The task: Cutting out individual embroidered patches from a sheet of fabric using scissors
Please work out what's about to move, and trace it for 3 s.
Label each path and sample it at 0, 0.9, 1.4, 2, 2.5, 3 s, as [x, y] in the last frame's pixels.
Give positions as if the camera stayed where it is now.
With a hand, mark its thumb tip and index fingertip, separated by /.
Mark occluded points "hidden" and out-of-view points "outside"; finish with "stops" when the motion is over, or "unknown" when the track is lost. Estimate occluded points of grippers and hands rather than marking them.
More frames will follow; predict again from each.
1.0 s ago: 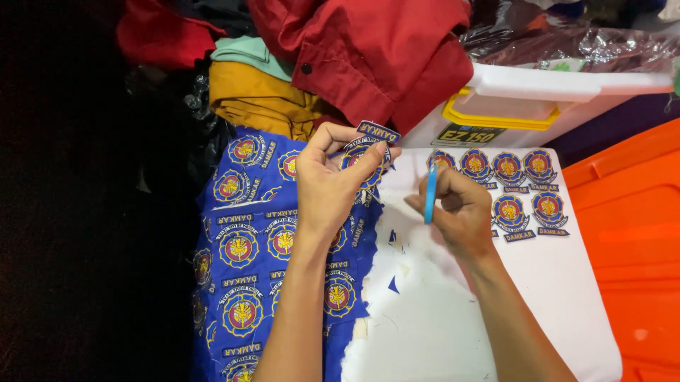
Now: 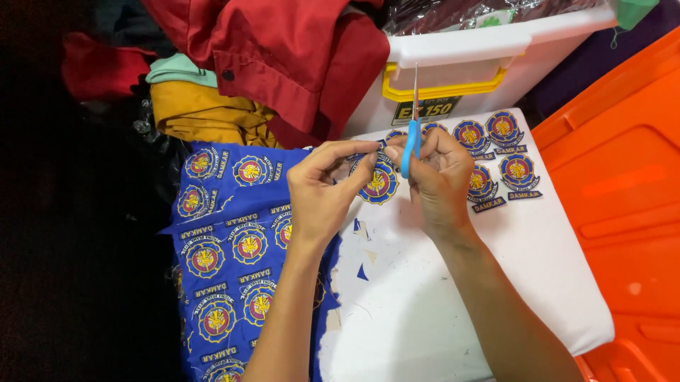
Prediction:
blue-handled scissors: [412, 136] [404, 138] [393, 168] [364, 177] [363, 175] [383, 158]
embroidered DAMKAR patch: [375, 175] [369, 179] [335, 166] [325, 164] [325, 164] [331, 165]
left hand: [377, 155]/[372, 140] [370, 159]/[368, 154] [332, 144]/[330, 139] [320, 140]/[318, 135] [320, 141]/[318, 137] [324, 143]/[324, 137]
right hand: [384, 146]/[417, 163] [382, 158]/[408, 168] [391, 188]/[396, 209] [367, 192]/[377, 224] [364, 192]/[376, 221] [376, 181]/[388, 201]

